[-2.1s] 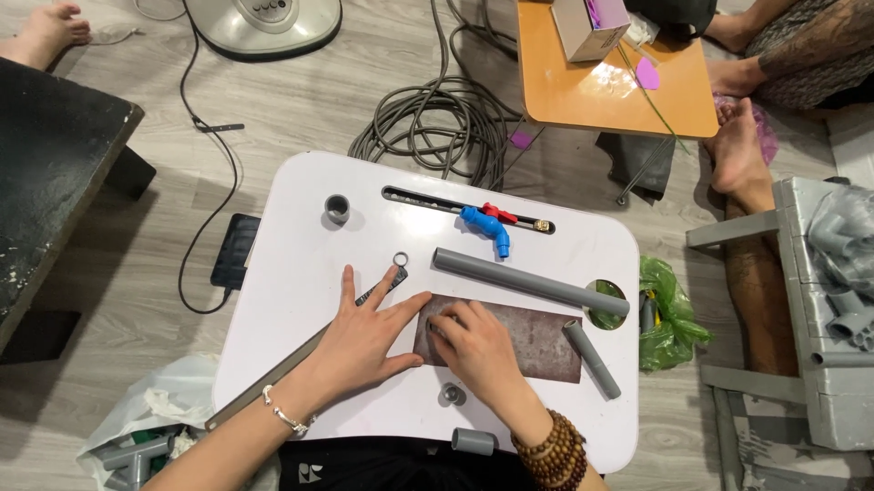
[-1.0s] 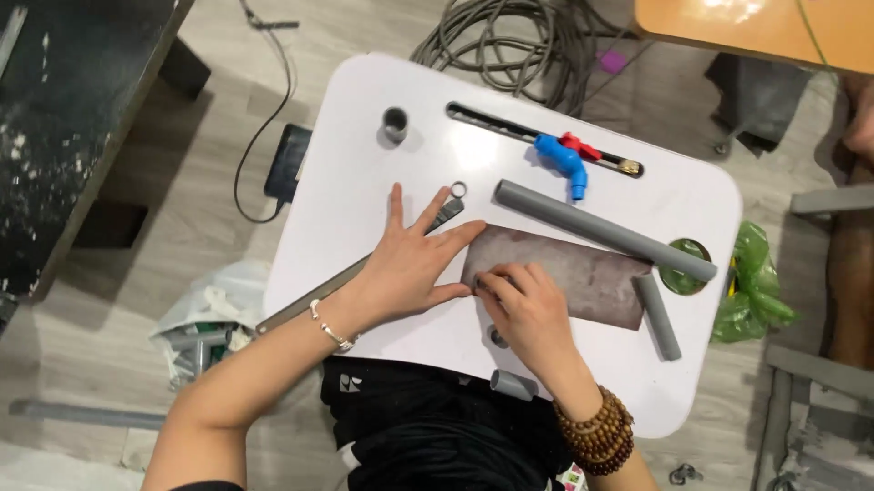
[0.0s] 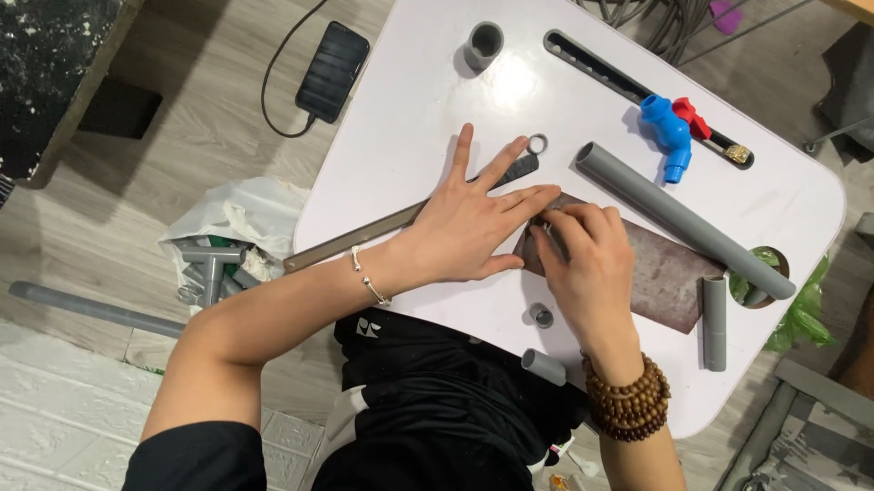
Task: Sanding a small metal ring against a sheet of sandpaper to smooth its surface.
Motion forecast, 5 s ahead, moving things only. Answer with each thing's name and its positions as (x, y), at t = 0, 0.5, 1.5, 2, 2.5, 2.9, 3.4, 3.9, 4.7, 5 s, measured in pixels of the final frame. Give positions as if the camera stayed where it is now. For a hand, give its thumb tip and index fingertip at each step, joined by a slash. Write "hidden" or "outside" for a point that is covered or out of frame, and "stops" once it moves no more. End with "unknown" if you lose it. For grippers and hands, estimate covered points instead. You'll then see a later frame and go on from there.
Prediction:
small gray ring: (542, 225) (548, 226) (576, 263) (540, 236) (539, 219) (547, 212) (530, 241) (533, 229) (538, 208) (532, 218)
left hand: (516, 259)/(549, 187) (517, 262)/(550, 188) (518, 263)/(546, 193) (512, 262)/(545, 189) (514, 262)/(548, 185) (512, 262)/(547, 183) (507, 261)/(543, 180) (504, 261)/(536, 180) (508, 262)/(539, 177) (502, 266)/(532, 180)
right hand: (534, 231)/(543, 219) (538, 236)/(549, 218) (569, 273)/(583, 249) (533, 249)/(540, 230) (533, 227)/(540, 211) (538, 226)/(547, 207) (520, 252)/(530, 234) (525, 238)/(535, 222) (526, 222)/(541, 204) (526, 232)/(536, 216)

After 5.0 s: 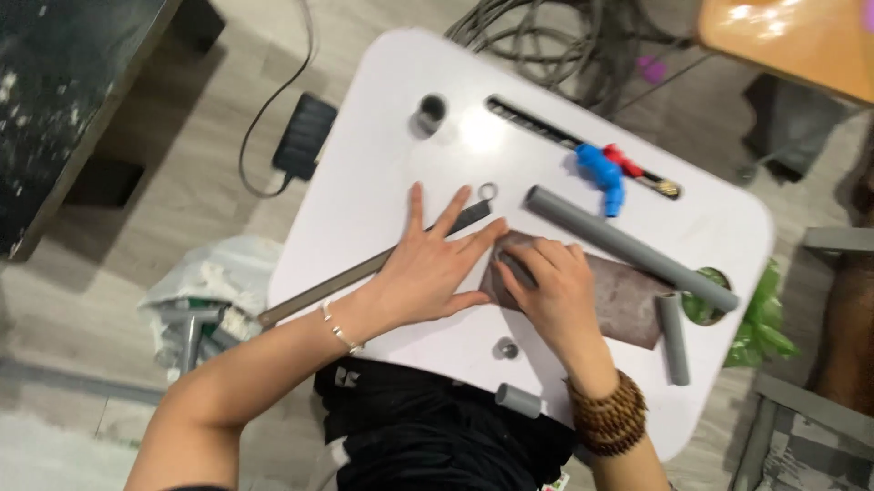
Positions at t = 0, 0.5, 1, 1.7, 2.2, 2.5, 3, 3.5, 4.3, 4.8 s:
small gray ring: (501, 254) (493, 262) (493, 276) (503, 276) (496, 290) (506, 291) (574, 300) (562, 262) (544, 252) (521, 248)
right hand: (497, 266)/(504, 251) (490, 272)/(495, 256) (487, 284)/(496, 270) (497, 287)/(505, 269) (492, 298)/(495, 283) (500, 298)/(504, 283) (564, 300)/(576, 292) (556, 263)/(566, 258) (535, 254)/(546, 249) (513, 255)/(521, 243)

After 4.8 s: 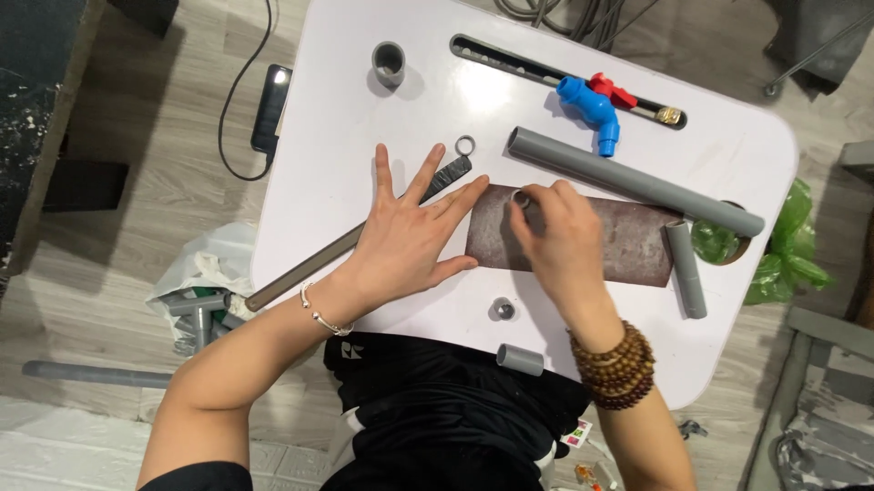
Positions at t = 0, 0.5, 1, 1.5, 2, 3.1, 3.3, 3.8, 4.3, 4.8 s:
small gray ring: (522, 199) (584, 227) (593, 230) (573, 227) (526, 227) (534, 251) (529, 248) (538, 246) (528, 236) (518, 223)
left hand: (472, 261)/(481, 177) (472, 267)/(486, 185) (591, 254)/(606, 214) (576, 240)/(590, 215) (527, 241)/(531, 219) (479, 244)/(497, 191) (477, 244)/(499, 190) (482, 244)/(503, 185) (491, 249)/(507, 189) (492, 249)/(510, 189)
right hand: (513, 207)/(521, 193) (593, 236)/(585, 214) (605, 229)/(583, 214) (610, 217)/(584, 205) (610, 230)/(609, 219) (537, 258)/(529, 241) (534, 254)/(527, 239) (548, 262)/(543, 245) (529, 255)/(523, 233) (515, 241)/(511, 218)

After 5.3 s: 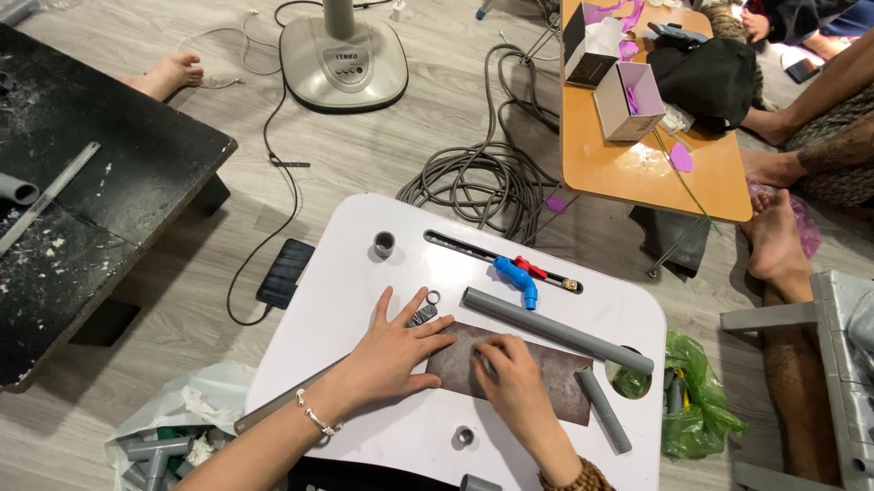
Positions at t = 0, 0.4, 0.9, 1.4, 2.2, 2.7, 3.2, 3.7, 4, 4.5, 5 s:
small gray ring: (482, 356) (487, 353) (483, 351) (473, 351) (470, 355) (462, 365) (476, 369) (479, 369) (475, 368) (463, 383) (470, 372)
right hand: (474, 363)/(475, 349) (480, 364)/(480, 345) (476, 360)/(478, 343) (469, 364)/(468, 351) (468, 367)/(465, 350) (463, 375)/(458, 362) (544, 350)/(534, 327) (483, 384)/(477, 357) (477, 381)/(474, 363) (461, 397)/(458, 387) (473, 392)/(469, 374)

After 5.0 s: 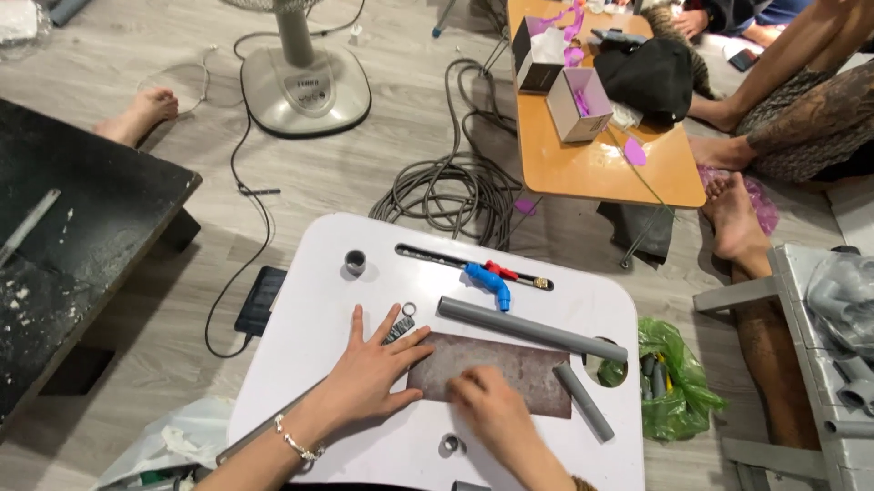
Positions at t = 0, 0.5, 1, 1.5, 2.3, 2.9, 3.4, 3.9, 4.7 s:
small gray ring: (454, 383) (460, 371) (447, 388) (451, 402) (448, 395) (433, 394) (453, 402) (441, 402) (439, 409)
left hand: (420, 397)/(428, 347) (421, 399)/(429, 350) (418, 403)/(431, 355) (417, 404)/(428, 358) (422, 412)/(427, 360) (414, 404)/(432, 357) (415, 411)/(430, 364) stops
right hand: (458, 403)/(452, 385) (459, 380)/(456, 365) (451, 391)/(446, 379) (452, 409)/(448, 394) (450, 405)/(445, 392) (440, 401)/(434, 388) (450, 407)/(451, 392) (437, 406)/(437, 390) (437, 415)/(437, 399)

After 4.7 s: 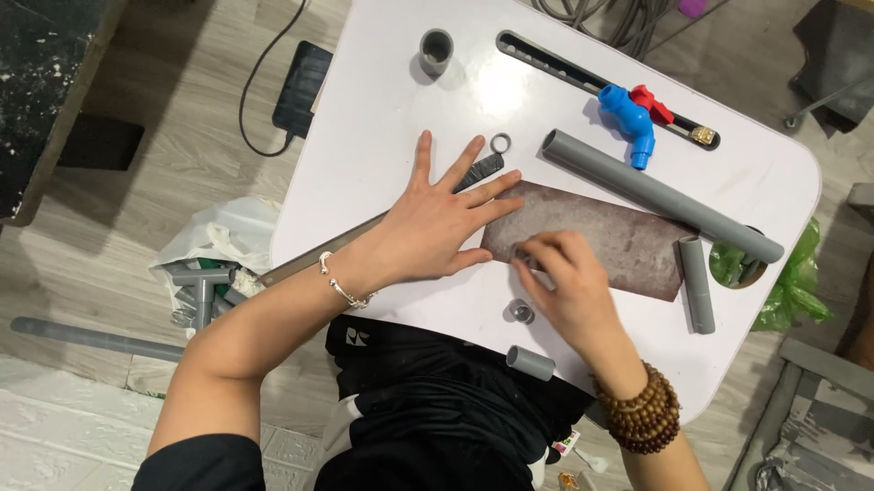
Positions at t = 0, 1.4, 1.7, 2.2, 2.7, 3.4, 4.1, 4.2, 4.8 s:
small gray ring: (520, 255) (496, 241) (501, 230) (512, 210) (523, 189) (538, 209) (552, 229) (553, 231) (578, 229)
left hand: (486, 255)/(513, 201) (480, 260)/(509, 168) (479, 259)/(509, 168) (479, 256)/(508, 166) (482, 256)/(508, 164) (478, 254)/(505, 161) (480, 247)/(514, 155) (481, 246)/(515, 154) (499, 230)/(521, 152)
right hand: (517, 262)/(522, 246) (498, 249)/(496, 236) (501, 241)/(501, 226) (527, 252)/(522, 236) (523, 199)/(525, 187) (511, 230)/(509, 215) (552, 235)/(555, 217) (551, 245)/(554, 227) (566, 242)/(573, 225)

